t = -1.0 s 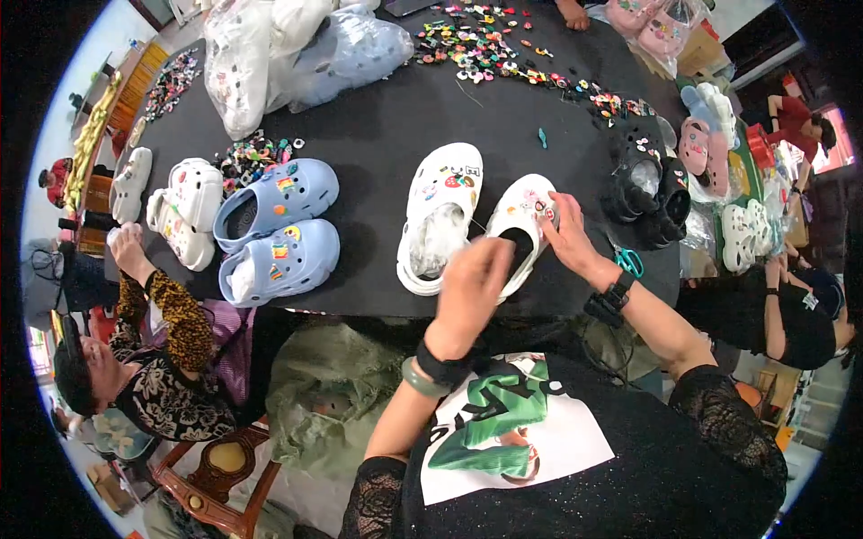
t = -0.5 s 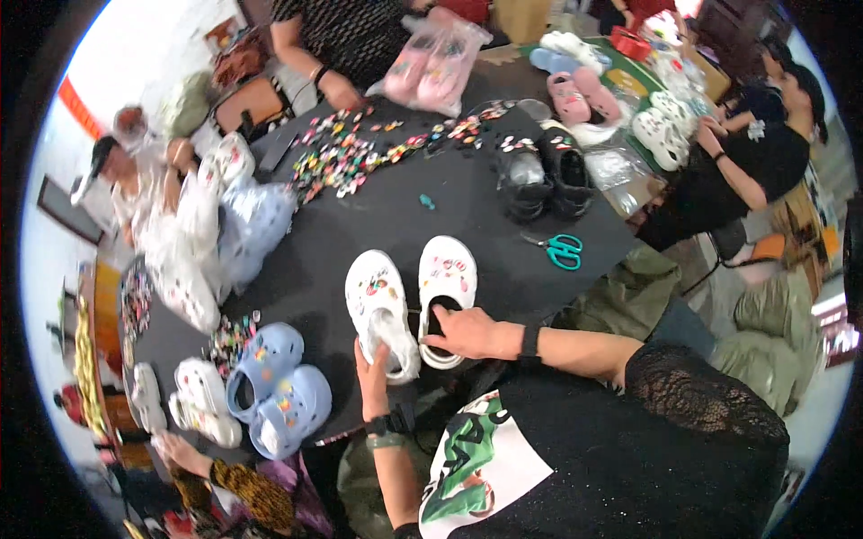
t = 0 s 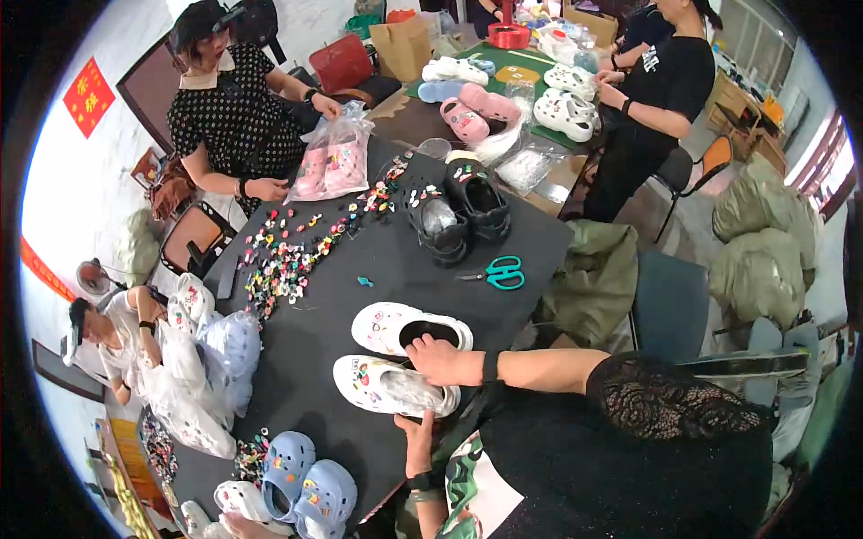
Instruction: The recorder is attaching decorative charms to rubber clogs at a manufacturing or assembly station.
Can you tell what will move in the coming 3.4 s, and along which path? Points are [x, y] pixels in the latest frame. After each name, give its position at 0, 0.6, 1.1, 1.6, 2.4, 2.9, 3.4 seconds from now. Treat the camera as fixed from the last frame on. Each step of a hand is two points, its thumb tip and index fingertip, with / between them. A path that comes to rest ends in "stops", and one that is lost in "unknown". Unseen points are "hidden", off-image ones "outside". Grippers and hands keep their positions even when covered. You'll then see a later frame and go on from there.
white clog with plastic stuffing: [395, 385] [396, 386] [396, 384] [397, 392] [413, 281] [416, 269] [416, 269]
white clog with charms: [411, 330] [411, 331] [411, 331] [411, 331] [439, 239] stops
black clog with plastic stuffing: [436, 221] [436, 221] [444, 218] [466, 196] stops
black clog with charms: [477, 195] [477, 195] [481, 187] [503, 169] [478, 166] [478, 166] hidden
teal-handled scissors: [498, 274] [498, 274] [498, 274] [498, 274] [537, 280] [508, 284] [502, 275]
left hand: [433, 409]/[403, 406] [430, 412]/[404, 408] [432, 411]/[413, 409] [401, 423]/[388, 419] [417, 293]/[410, 289] [430, 334]/[421, 339] [372, 504]/[372, 505]
right hand: [427, 375]/[416, 352] [416, 317]/[421, 313] [462, 210]/[464, 204] [480, 183]/[477, 177] [524, 299]/[511, 294] [515, 283]/[507, 278] [503, 275]/[499, 262]

